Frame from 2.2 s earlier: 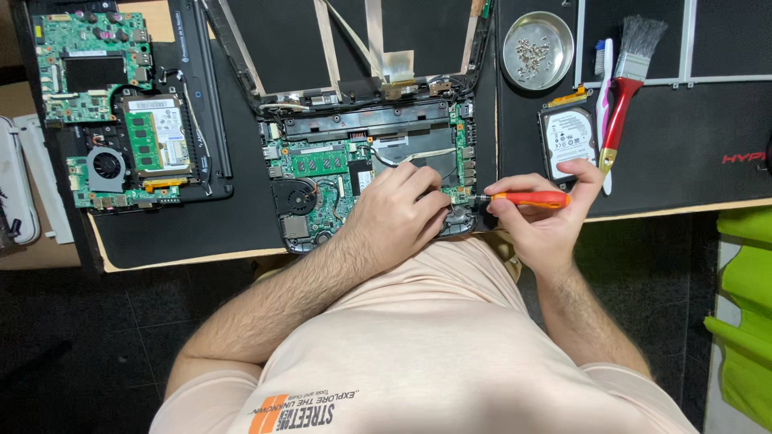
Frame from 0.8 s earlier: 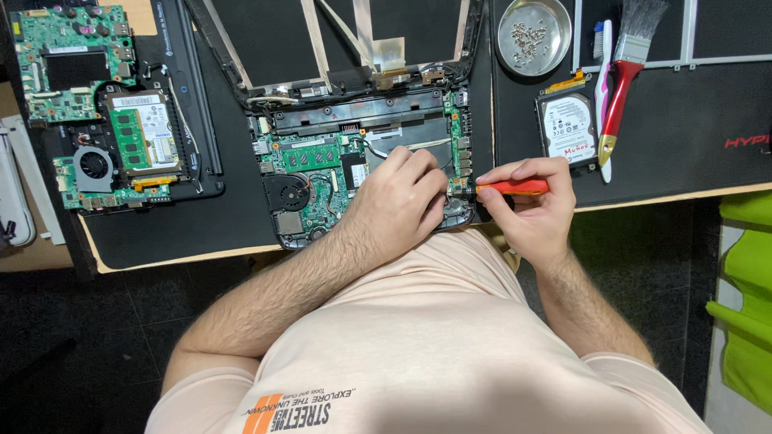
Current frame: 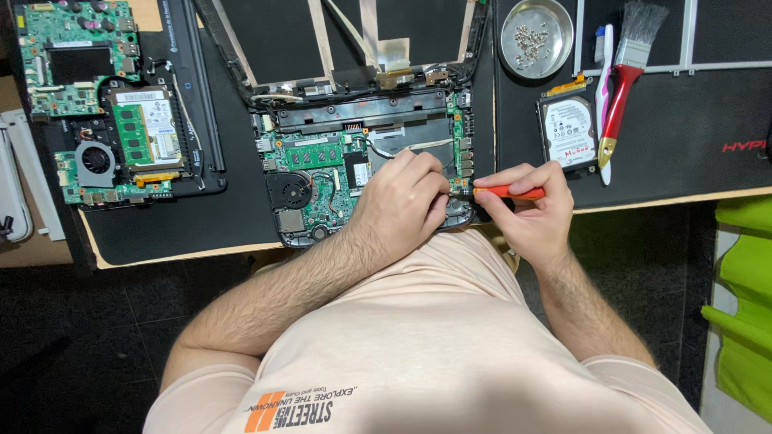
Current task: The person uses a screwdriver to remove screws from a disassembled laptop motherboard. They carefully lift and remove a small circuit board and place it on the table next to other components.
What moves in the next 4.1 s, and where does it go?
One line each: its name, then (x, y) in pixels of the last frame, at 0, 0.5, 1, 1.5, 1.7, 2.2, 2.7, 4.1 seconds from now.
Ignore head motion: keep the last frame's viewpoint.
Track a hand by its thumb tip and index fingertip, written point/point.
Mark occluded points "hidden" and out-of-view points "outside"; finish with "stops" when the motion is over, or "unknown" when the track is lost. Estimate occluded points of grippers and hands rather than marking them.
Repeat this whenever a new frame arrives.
orange-red screwdriver: (502, 192) (512, 191) (521, 172) (486, 187) (478, 189) (472, 192) (467, 196) (455, 201)
left hand: (446, 192)/(442, 191) (445, 198)/(447, 193) (428, 201)/(435, 183) (422, 204)/(422, 208) (418, 206)/(418, 210) (420, 209)/(423, 207) (422, 211)/(421, 208) (417, 217)/(417, 212)
right hand: (483, 190)/(517, 188) (493, 185)/(531, 181) (504, 168)/(555, 144) (457, 186)/(496, 168) (450, 190)/(485, 171) (450, 188)/(478, 173) (447, 193)/(467, 178) (454, 224)/(465, 182)

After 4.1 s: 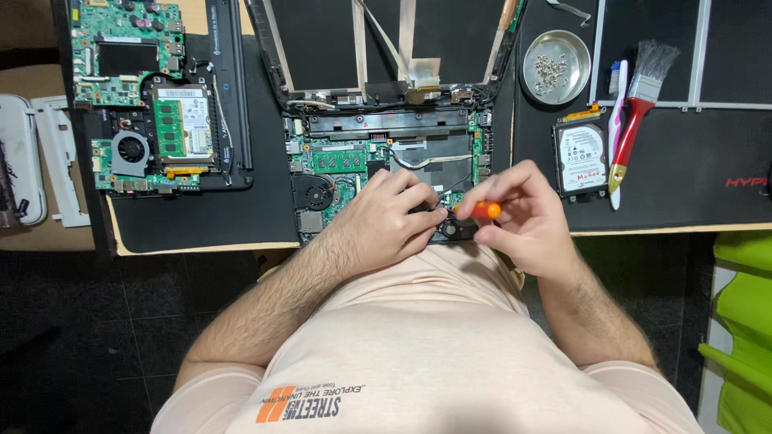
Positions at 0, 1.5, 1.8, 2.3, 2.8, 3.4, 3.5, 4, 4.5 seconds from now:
orange-red screwdriver: (475, 211) (473, 202) (475, 199) (489, 194) (485, 195) (488, 194) (487, 195) (477, 202) (484, 196)
right hand: (473, 232)/(485, 194) (493, 200)/(471, 190) (483, 204)/(469, 185) (484, 195)/(482, 178) (480, 196)/(478, 180) (482, 195)/(479, 178) (480, 196)/(478, 177) (487, 208)/(472, 190) (469, 206)/(483, 166)

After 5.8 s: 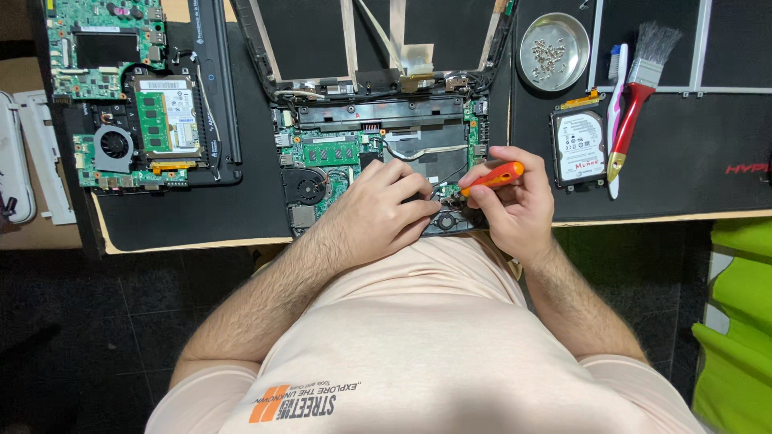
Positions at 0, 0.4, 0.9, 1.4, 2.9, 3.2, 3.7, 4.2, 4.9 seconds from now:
orange-red screwdriver: (487, 180) (491, 178) (487, 180) (487, 179) (471, 209) (471, 206) (473, 210) (482, 182) (486, 178)
right hand: (475, 185)/(496, 149) (477, 182)/(499, 146) (473, 185)/(495, 150) (473, 186)/(494, 151) (498, 213)/(460, 193) (496, 205)/(458, 196) (484, 222)/(474, 198) (487, 187)/(484, 164) (498, 180)/(498, 161)

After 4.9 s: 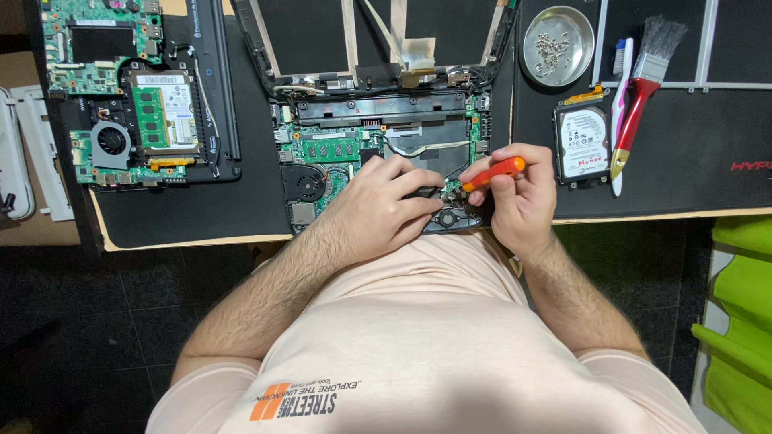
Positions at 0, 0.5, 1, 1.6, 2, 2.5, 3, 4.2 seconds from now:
orange-red screwdriver: (489, 175) (479, 158) (467, 151) (472, 150) (472, 153) (475, 152) (486, 158) (512, 153)
left hand: (431, 211)/(434, 206) (432, 210)/(435, 205) (432, 212)/(438, 206) (432, 214)/(439, 208) (432, 215)/(437, 209) (440, 203)/(435, 196) (440, 200)/(435, 197) (448, 193)/(439, 196)
right hand: (502, 176)/(501, 157) (481, 148)/(489, 132) (459, 150)/(454, 118) (463, 148)/(465, 122) (463, 149)/(465, 124) (465, 149)/(468, 124) (477, 152)/(485, 128) (505, 146)/(504, 124)

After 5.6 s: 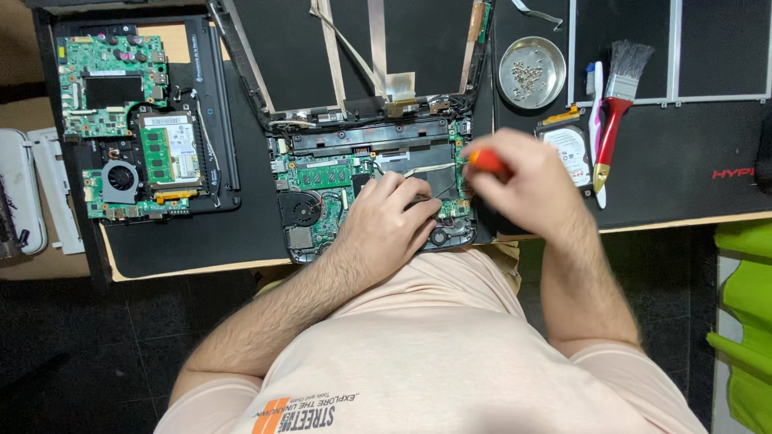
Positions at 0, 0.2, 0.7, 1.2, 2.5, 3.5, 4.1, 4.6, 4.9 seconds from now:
orange-red screwdriver: (482, 160) (465, 202) (456, 207) (454, 211) (496, 210) (534, 195) (513, 186) (507, 193) (509, 196)
small narrow green circuit board: (461, 171) (461, 171) (461, 171) (461, 171) (473, 194) (467, 230) stops
left hand: (432, 217)/(435, 206) (431, 219)/(433, 214) (431, 224)/(424, 226) (431, 206)/(430, 201) (437, 217)/(436, 210) (442, 202)/(438, 201) stops
right hand: (471, 169)/(463, 152) (468, 211)/(453, 195) (462, 218)/(462, 203) (454, 220)/(455, 203) (461, 208)/(481, 210) (507, 193)/(494, 194) (478, 190)/(495, 184) (475, 197)/(492, 188) (473, 200)/(489, 192)

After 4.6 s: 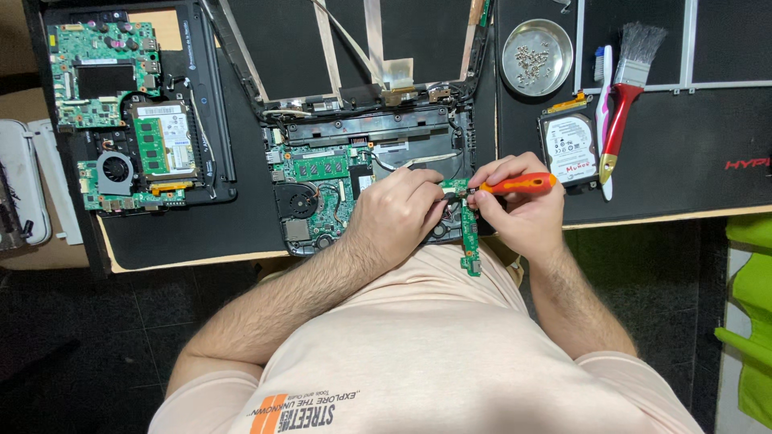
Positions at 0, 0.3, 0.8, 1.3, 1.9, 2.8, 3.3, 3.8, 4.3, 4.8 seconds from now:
orange-red screwdriver: (510, 186) (512, 189) (512, 193) (511, 192) (513, 194) (526, 260) (535, 256) (606, 268) (636, 251) (645, 250)
small narrow green circuit board: (469, 225) (469, 226) (469, 226) (467, 223) (466, 222) (468, 222) (485, 219) (535, 232) (564, 220) (565, 214)
left hand: (445, 194)/(439, 196) (446, 192)/(439, 196) (446, 194)/(439, 196) (446, 191)/(438, 193) (444, 192)/(437, 193) (436, 181)/(446, 175) (432, 190)/(445, 186) (483, 224)/(490, 209) (518, 229)/(537, 191) (517, 225)/(529, 192)
right hand: (476, 190)/(494, 181) (475, 194)/(492, 185) (476, 191)/(489, 189) (478, 187)/(489, 188) (478, 189)/(489, 190) (484, 238)/(474, 231) (495, 242)/(492, 234) (559, 238)/(612, 216) (591, 223)/(614, 209) (619, 214)/(635, 204)

